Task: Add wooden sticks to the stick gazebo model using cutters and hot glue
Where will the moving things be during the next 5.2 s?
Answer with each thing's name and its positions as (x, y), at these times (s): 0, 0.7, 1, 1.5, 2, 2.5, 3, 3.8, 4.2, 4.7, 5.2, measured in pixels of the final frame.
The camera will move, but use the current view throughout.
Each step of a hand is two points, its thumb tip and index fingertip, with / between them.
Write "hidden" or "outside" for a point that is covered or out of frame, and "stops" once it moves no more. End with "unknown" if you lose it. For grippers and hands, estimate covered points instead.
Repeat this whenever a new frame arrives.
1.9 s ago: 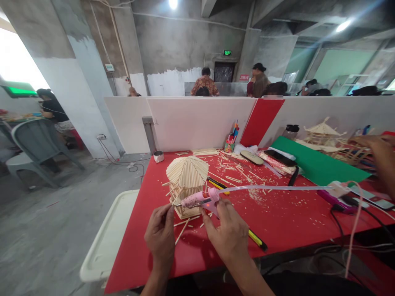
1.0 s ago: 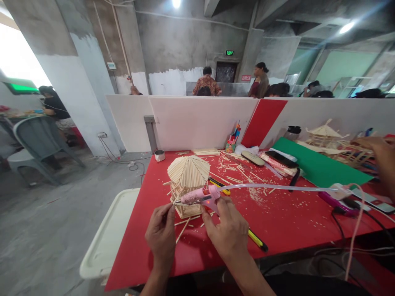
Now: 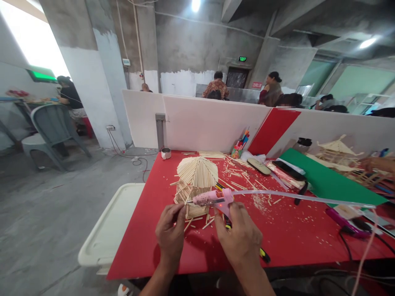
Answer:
pink hot glue gun: (217, 198) (217, 198) (217, 198) (217, 197) (217, 197) (218, 198) (218, 197) (217, 196) (217, 196) (223, 198) (234, 202)
right hand: (219, 210)/(226, 201) (221, 210)/(226, 201) (222, 211)/(226, 203) (223, 211)/(225, 202) (224, 212)/(225, 203) (224, 211)/(225, 204) (225, 211)/(226, 203) (219, 209)/(226, 201) (218, 208)/(225, 202) (219, 209)/(230, 205) (223, 214)/(238, 211)

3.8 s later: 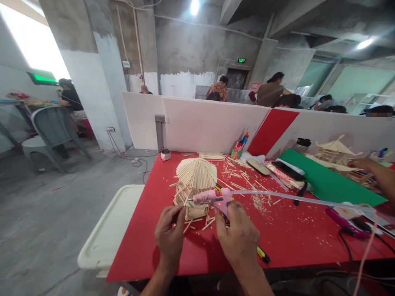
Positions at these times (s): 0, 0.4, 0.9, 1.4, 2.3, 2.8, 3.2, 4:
pink hot glue gun: (217, 197) (217, 197) (222, 199) (233, 203) (260, 209) (271, 217) (273, 221) (273, 221)
right hand: (219, 210)/(225, 202) (217, 209)/(225, 202) (218, 210)/(229, 206) (223, 215)/(237, 211) (265, 223)/(267, 215) (275, 227)/(280, 224) (238, 219)/(237, 216) (190, 210)/(190, 206)

